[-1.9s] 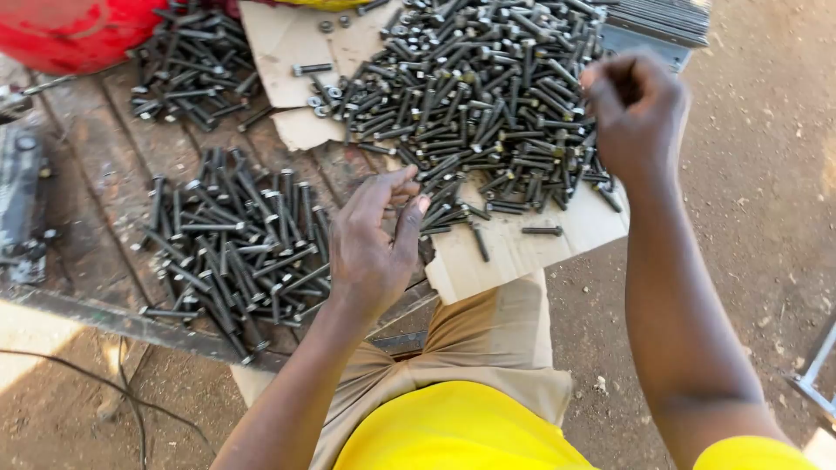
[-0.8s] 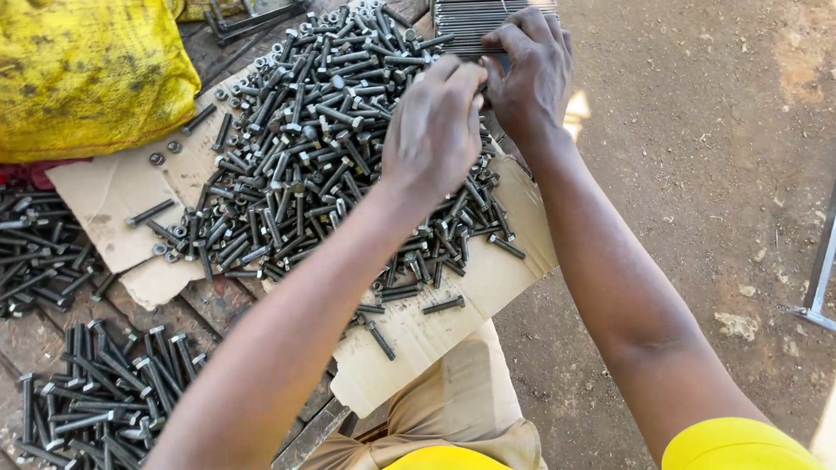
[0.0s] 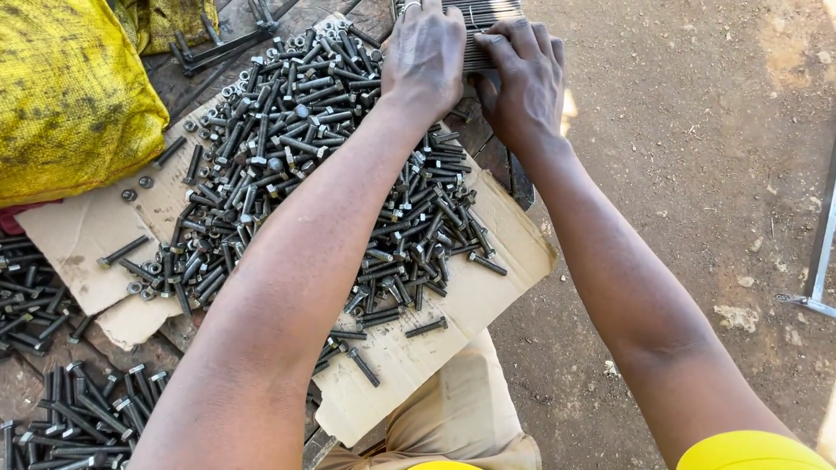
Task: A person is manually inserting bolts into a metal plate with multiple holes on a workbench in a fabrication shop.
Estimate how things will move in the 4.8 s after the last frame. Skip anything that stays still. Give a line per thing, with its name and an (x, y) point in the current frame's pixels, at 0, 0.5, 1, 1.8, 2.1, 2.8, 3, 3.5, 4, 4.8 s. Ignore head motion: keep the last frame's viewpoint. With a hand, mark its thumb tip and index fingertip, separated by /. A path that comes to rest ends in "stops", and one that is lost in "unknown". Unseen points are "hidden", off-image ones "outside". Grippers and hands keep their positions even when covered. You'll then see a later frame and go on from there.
stack of metal angle brackets: (481, 42) (474, 45) (480, 46) (477, 45) (478, 45) (483, 69) (490, 70) (490, 56) (205, 209) (81, 468)
left hand: (438, 70)/(447, 26) (444, 72)/(450, 25) (442, 67)/(451, 9) (472, 88)/outside (462, 82)/(459, 4) (467, 125)/outside (462, 109)/(478, 26) (467, 54)/outside unknown
right hand: (481, 83)/(478, 38) (478, 85)/(480, 34) (482, 85)/(488, 5) (479, 82)/(481, 2) (463, 89)/(474, 11) (459, 119)/(490, 29) (469, 115)/(498, 30) (503, 78)/(499, 3) (317, 169)/(223, 89) (182, 430)/(165, 353)

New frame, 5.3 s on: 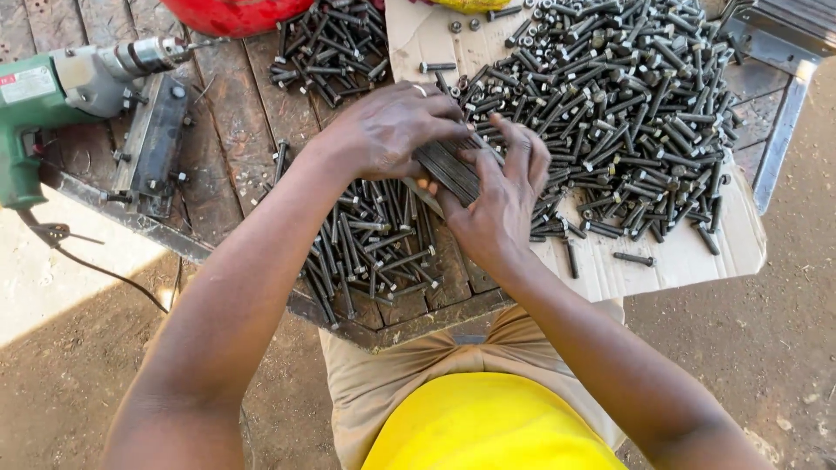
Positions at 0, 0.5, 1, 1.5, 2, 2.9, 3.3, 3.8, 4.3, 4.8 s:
stack of metal angle brackets: (451, 167) (442, 151) (450, 154) stops
metal angle bracket with yellow marks: hidden (422, 183) (428, 193) (437, 216) (362, 219) (425, 233) (453, 247) (453, 231) (450, 237) (410, 204)
dark hex bolt: hidden hidden hidden hidden hidden (459, 216) (467, 224) (471, 195) (455, 199) (405, 172)
dark hex bolt: hidden hidden hidden hidden hidden (463, 193) (452, 171) (500, 172) (476, 173) (470, 260)
left hand: (426, 182)/(468, 134) (396, 148)/(381, 115) (385, 178)/(383, 165) (407, 236)/(416, 232) (371, 230)/(366, 213) (404, 231)/(401, 216) (430, 241)/(431, 228) (422, 226)/(434, 217) (419, 231)/(433, 222) (379, 210)/(389, 200)
right hand: (432, 185)/(466, 147) (444, 188)/(465, 164) (461, 203)/(470, 213) (519, 215)/(483, 225) (428, 287)/(425, 262) (489, 214)/(500, 212) (477, 200)/(491, 205) (529, 215)/(539, 212) (502, 216)/(513, 212) (508, 274)/(511, 267)

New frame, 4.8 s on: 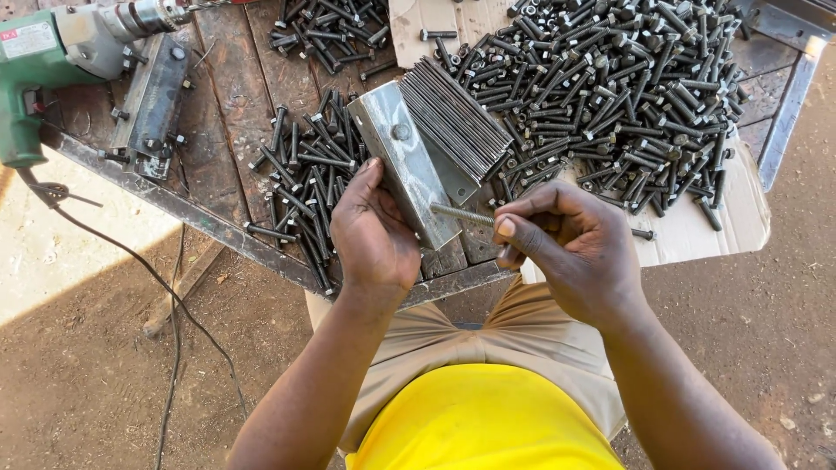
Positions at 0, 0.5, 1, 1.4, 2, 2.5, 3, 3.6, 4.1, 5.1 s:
metal angle bracket with yellow marks: (406, 166) (433, 197) (410, 206) (421, 213) (390, 195) (395, 191) (414, 180) (408, 134) (408, 162) (422, 190)
dark hex bolt: (401, 132) (434, 168) (416, 172) (423, 162) (402, 157) (410, 151) (428, 142) (426, 99) (435, 132) (451, 169)
dark hex bolt: (464, 215) (443, 249) (451, 247) (457, 245) (428, 226) (433, 220) (449, 210) (441, 167) (446, 204) (450, 241)
small hex nut: hidden hidden hidden hidden hidden hidden hidden (465, 47) (461, 129) (473, 170)
left hand: (374, 171)/(385, 161) (399, 183)/(416, 169) (413, 182)/(406, 171) (387, 170)/(432, 183) (370, 153)/(386, 152) (378, 150)/(392, 150) (397, 140)/(409, 143) (394, 91)/(406, 93) (407, 117)/(416, 117) (421, 152)/(433, 144)
right hand: (501, 229)/(504, 224) (437, 249)/(471, 243) (461, 247)/(461, 243) (503, 25)/(499, 17) (464, 1)/outside (483, 11)/(465, 4) (468, 8)/(463, 7) (480, 45)/(468, 44) (462, 141)/(461, 118) (490, 178)/(473, 170)

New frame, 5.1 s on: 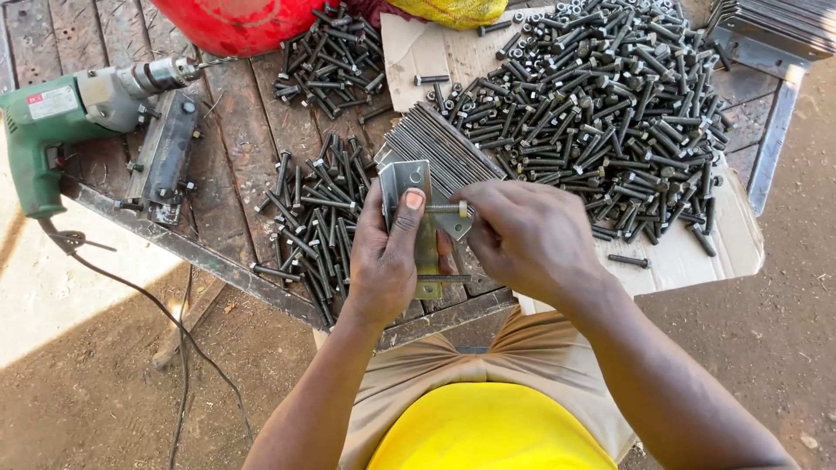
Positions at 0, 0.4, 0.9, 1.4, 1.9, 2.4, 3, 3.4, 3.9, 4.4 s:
metal angle bracket with yellow marks: (415, 230) (414, 226) (396, 214) (406, 214) (412, 216) (412, 214) (417, 212) (420, 210) (416, 208) (386, 219)
dark hex bolt: (443, 209) (440, 205) (390, 172) (410, 178) (416, 181) (419, 179) (427, 182) (430, 181) (426, 178) (395, 190)
dark hex bolt: (444, 278) (443, 276) (439, 219) (449, 236) (453, 243) (455, 245) (458, 249) (458, 251) (451, 247) (409, 267)
small hex nut: (464, 209) (457, 205) (413, 162) (438, 174) (445, 178) (450, 178) (458, 182) (462, 181) (457, 178) (420, 188)
small hex nut: hidden hidden (489, 208) (466, 231) (466, 237) (469, 241) (473, 248) (469, 249) (463, 247) (431, 268)
left hand: (413, 195)/(425, 185) (413, 197)/(426, 181) (437, 231)/(394, 187) (448, 247)/(408, 176) (452, 255)/(416, 182) (453, 260)/(420, 177) (455, 258)/(420, 168) (456, 259)/(427, 164) (450, 259)/(422, 169) (413, 235)/(393, 180)
right hand: (481, 216)/(464, 209) (468, 218)/(471, 217) (493, 219)/(472, 190) (476, 225)/(459, 226) (475, 233)/(457, 229) (475, 236)/(462, 249) (491, 237)/(478, 245) (479, 249)/(474, 250) (473, 251)/(471, 241) (449, 100)/(445, 92)

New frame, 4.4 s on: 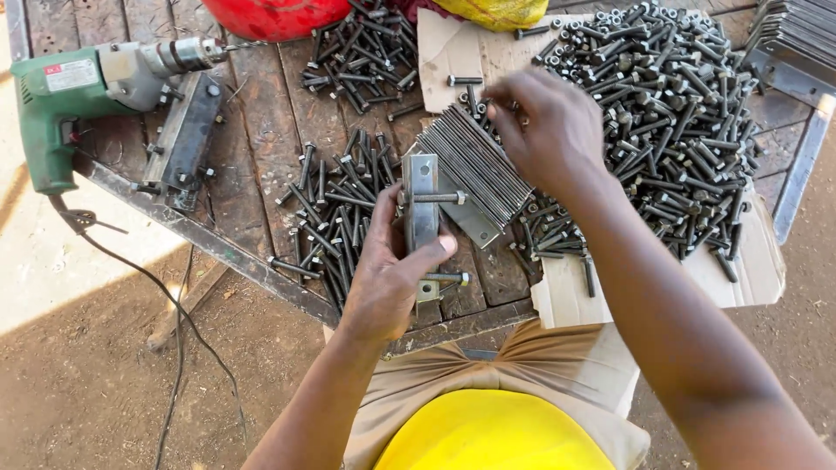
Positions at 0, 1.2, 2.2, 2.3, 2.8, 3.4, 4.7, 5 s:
metal angle bracket with yellow marks: (422, 226) (408, 236) (351, 195) (352, 190) (363, 182) (389, 192) (421, 227) (423, 229)
dark hex bolt: (434, 197) hidden hidden hidden hidden (398, 153) (422, 194) (422, 198)
dark hex bolt: (441, 277) hidden hidden hidden hidden (424, 221) (436, 264) (436, 268)
dark hex bolt: hidden (395, 175) (297, 168) (298, 163) (309, 156) (357, 142) hidden hidden
dark hex bolt: hidden hidden (374, 146) (388, 178) (406, 211) hidden hidden hidden
left hand: (450, 245)/(430, 186) (407, 221)/(402, 202) (330, 192)/(316, 188) (330, 187)/(316, 185) (345, 180)/(325, 179) (368, 191)/(357, 166) (375, 179)/(406, 176) (374, 180)/(412, 179)
right hand: (490, 107)/(488, 98) (387, 194)/(400, 184) (376, 135)/(377, 111) (391, 167)/(392, 141) (408, 213)/(407, 210) (482, 97)/(475, 80) (471, 87)/(471, 75) (491, 85)/(478, 78)

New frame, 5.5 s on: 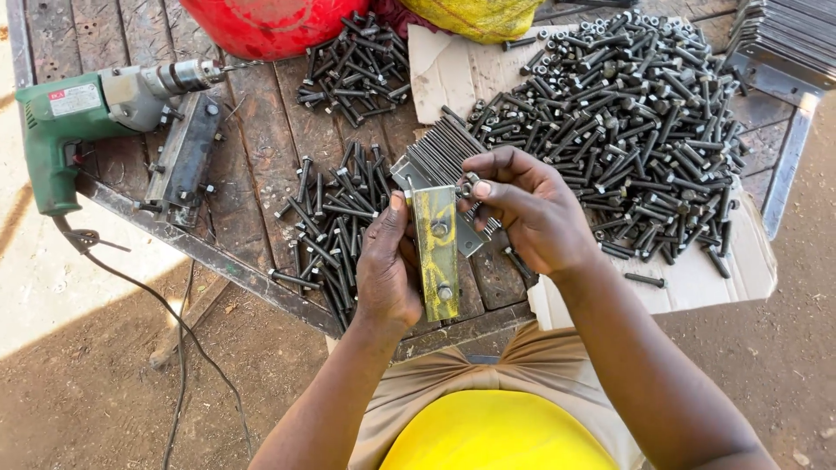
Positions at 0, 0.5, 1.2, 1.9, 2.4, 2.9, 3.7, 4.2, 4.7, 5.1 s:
metal angle bracket with yellow marks: (436, 253) (452, 271) (451, 271) (453, 272) (456, 275) (451, 273) (425, 251) (406, 231) (414, 232) (419, 231)
dark hex bolt: (440, 228) (456, 248) (455, 248) (459, 251) (465, 259) (457, 252) (420, 216) (392, 190) (407, 192) (411, 190)
dark hex bolt: (444, 292) (454, 311) (451, 309) (450, 312) (448, 316) (444, 314) (434, 285) (418, 259) (422, 268) (427, 266)
dark hex bolt: (457, 192) hidden hidden (483, 215) (490, 221) (486, 216) hidden hidden hidden hidden
small hex nut: (470, 180) (481, 196) (481, 210) (494, 216) (499, 223) (491, 216) hidden hidden hidden hidden
small hex nut: hidden hidden hidden hidden hidden hidden hidden (471, 263) (459, 287) (463, 286)
left hand: (403, 192)/(431, 197) (422, 214)/(444, 220) (426, 207)/(451, 219) (427, 214)/(447, 228) (435, 214)/(454, 230) (426, 214)/(448, 227) (389, 203)/(430, 206) (380, 202)/(398, 196) (405, 192)/(403, 186) (401, 195)/(410, 189)
right hand: (482, 188)/(470, 165) (485, 202)/(481, 189) (491, 208)/(490, 202) (494, 199)/(478, 232) (505, 202)/(509, 263) (512, 214)/(498, 204) (498, 241)/(479, 205) (479, 273)/(468, 253) (463, 298)/(466, 277) (463, 293)/(466, 278)

